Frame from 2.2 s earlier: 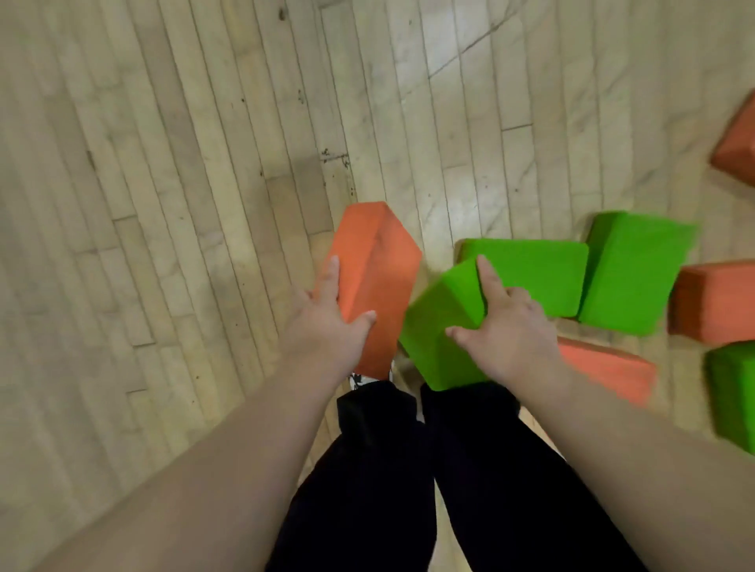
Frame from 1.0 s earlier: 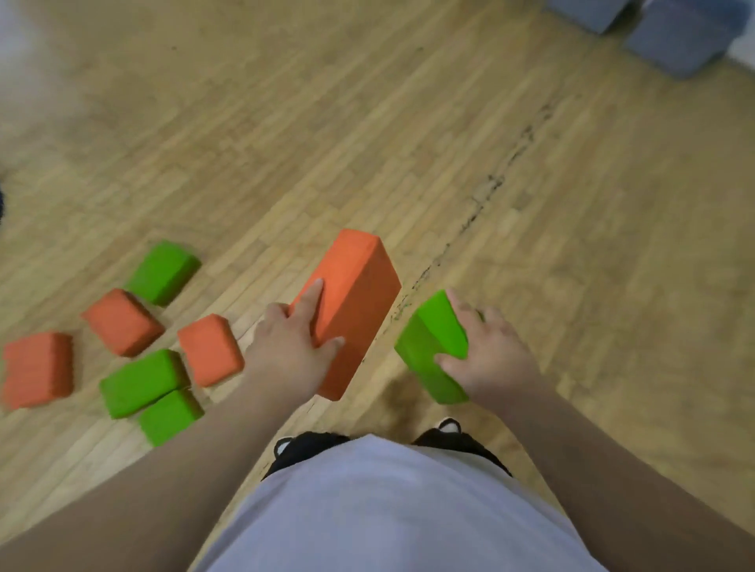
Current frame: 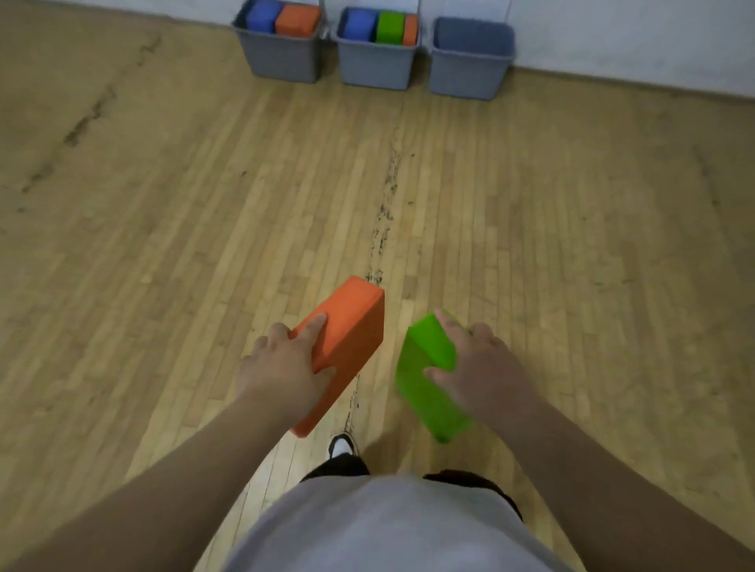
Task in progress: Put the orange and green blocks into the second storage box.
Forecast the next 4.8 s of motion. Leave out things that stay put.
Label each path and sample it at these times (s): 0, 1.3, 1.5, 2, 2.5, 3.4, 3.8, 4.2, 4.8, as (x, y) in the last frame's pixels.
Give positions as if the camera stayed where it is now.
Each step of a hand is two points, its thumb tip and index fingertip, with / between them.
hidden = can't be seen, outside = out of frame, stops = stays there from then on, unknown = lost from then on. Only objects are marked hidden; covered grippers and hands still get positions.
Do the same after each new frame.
orange foam block: (343, 346) outside outside outside outside (462, 35) (465, 40) (452, 47) (452, 47)
green foam block: (429, 375) (420, 91) (430, 82) (469, 32) (484, 39) (488, 73) (482, 72) stops
left hand: (336, 358)/(319, 303) outside outside outside outside (464, 11)/(453, 14) (465, 15)/(455, 18) (452, 27)/(443, 22) outside
right hand: (423, 363)/(440, 302) outside outside outside outside (476, 19)/(482, 31) (474, 20)/(478, 29) (463, 33)/(470, 40) outside

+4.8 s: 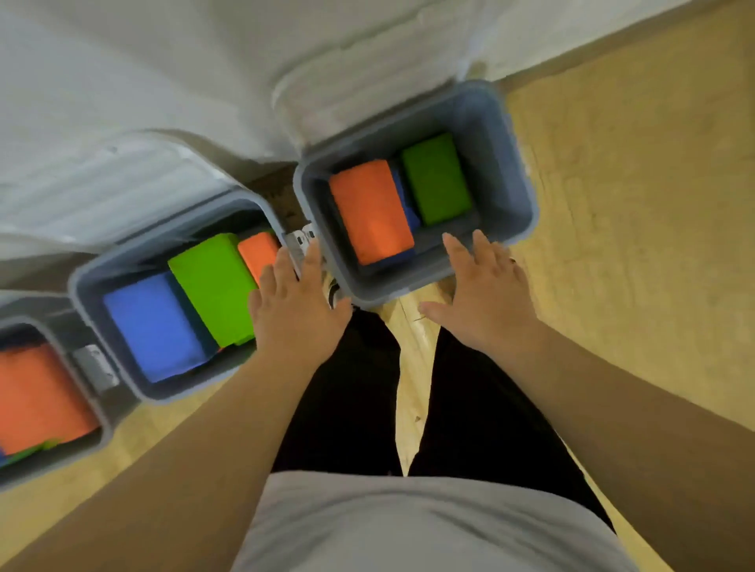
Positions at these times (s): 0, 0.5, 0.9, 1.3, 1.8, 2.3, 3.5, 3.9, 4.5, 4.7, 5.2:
left hand: (349, 295)/(311, 240) (366, 438)/(393, 332) outside outside outside outside outside outside outside outside outside
right hand: (419, 303)/(453, 231) (483, 515)/(587, 462) outside outside outside outside outside outside outside outside outside

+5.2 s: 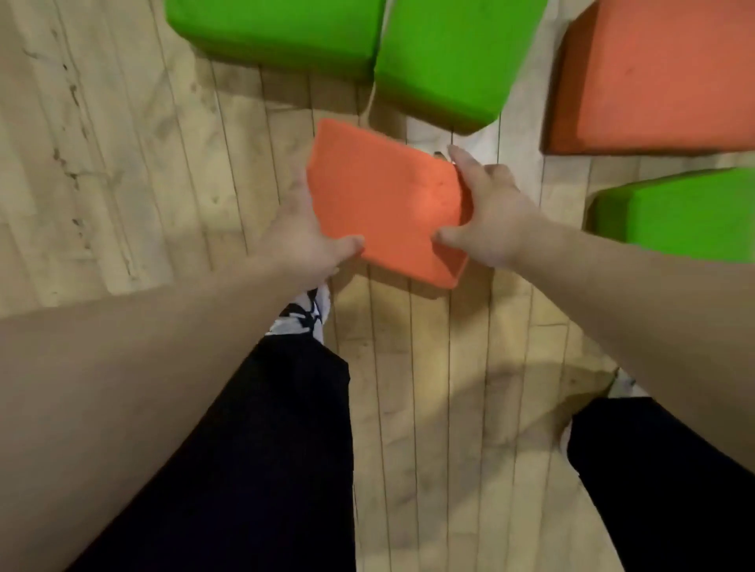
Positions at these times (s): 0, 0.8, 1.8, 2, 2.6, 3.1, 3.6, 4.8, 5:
orange foam block: (387, 203) (611, 228) hidden hidden hidden hidden hidden hidden hidden
green foam block: (678, 216) (654, 260) hidden hidden hidden hidden hidden hidden hidden
left hand: (362, 237)/(309, 160) (667, 204)/(659, 132) unknown
right hand: (435, 238)/(456, 145) (660, 256)/outside unknown

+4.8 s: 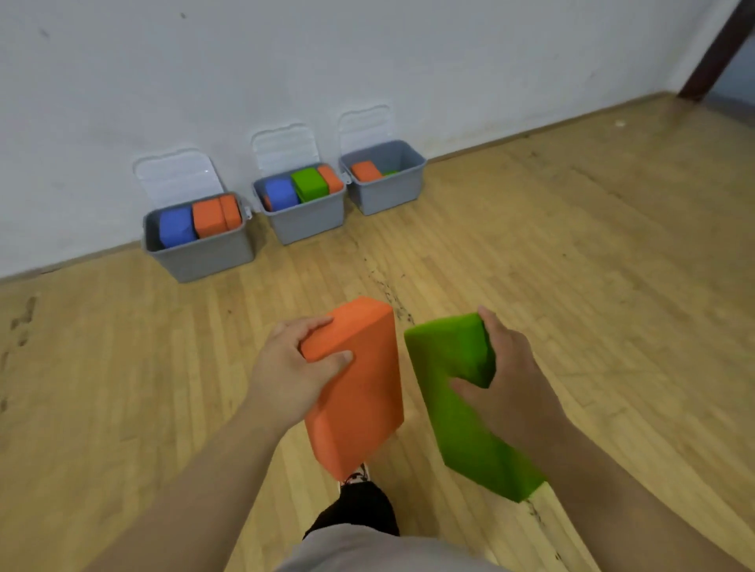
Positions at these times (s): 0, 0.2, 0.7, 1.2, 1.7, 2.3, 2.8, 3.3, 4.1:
orange foam block: (357, 384) (355, 289) (363, 180) (383, 103) (370, 73) (367, 72) (375, 122) (387, 146) (388, 114)
green foam block: (465, 405) (444, 308) (432, 195) (436, 116) (416, 85) (401, 86) (389, 142) stops
left hand: (350, 349)/(331, 314) (353, 259)/(340, 232) (361, 163)/(352, 143) (378, 87)/(364, 79) (369, 62)/(363, 53) (362, 73)/(355, 67) (371, 125)/(366, 123) (382, 143)/(371, 144) (375, 116)/(368, 112)
right hand: (448, 377)/(488, 304) (435, 284)/(473, 228) (426, 178)/(449, 137) (429, 102)/(440, 73) (412, 76)/(426, 55) (398, 81)/(403, 71) (386, 138)/(391, 139) (391, 146)/(395, 145) (391, 120)/(403, 116)

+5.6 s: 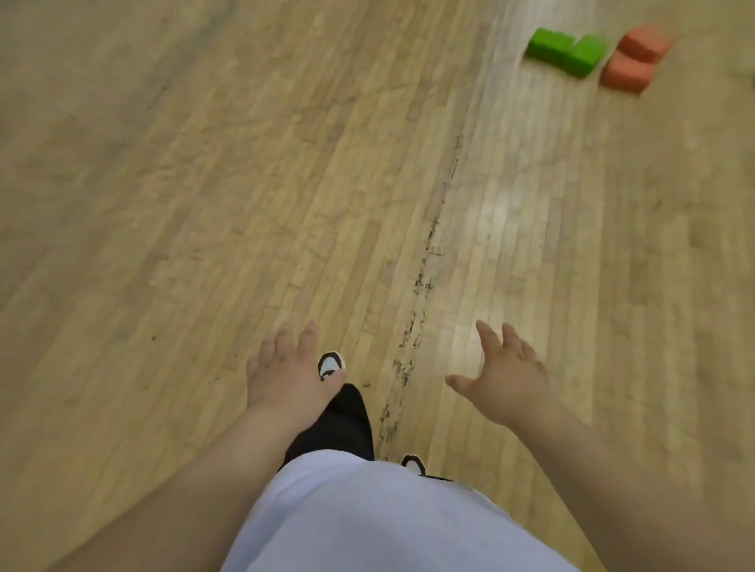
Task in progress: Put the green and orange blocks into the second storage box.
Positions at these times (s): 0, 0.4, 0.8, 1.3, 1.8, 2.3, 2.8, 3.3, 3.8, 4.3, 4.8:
green foam block: (585, 55) (585, 55) (585, 55) (585, 55) (585, 55) (585, 55) (585, 55) (585, 55) (588, 56) (603, 38) outside
orange foam block: (628, 73) (628, 73) (628, 73) (628, 73) (628, 73) (628, 73) (628, 73) (628, 73) (625, 74) (642, 57) outside
left hand: (343, 364)/(307, 316) (356, 206)/(337, 167) (421, 124)/(407, 94) (541, 29)/(523, 3) outside outside outside outside (597, 50)/(598, 44) (615, 28)/(615, 30) outside
right hand: (445, 371)/(485, 317) (442, 228)/(491, 198) (496, 160)/(543, 142) (606, 61)/(646, 45) outside outside outside outside (615, 66)/(612, 58) (630, 46)/(635, 41) outside

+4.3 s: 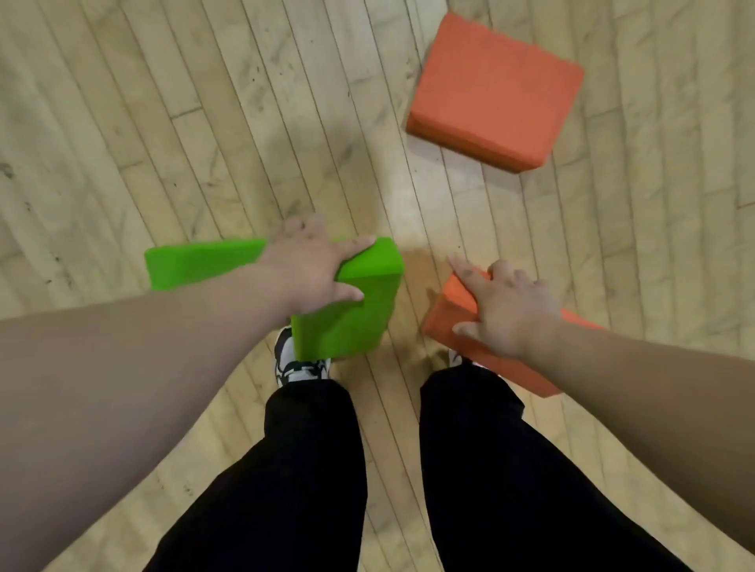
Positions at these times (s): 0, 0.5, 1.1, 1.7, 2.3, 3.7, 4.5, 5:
green foam block: (350, 301) outside hidden hidden hidden outside outside outside
orange foam block: (501, 334) outside hidden hidden hidden outside outside outside

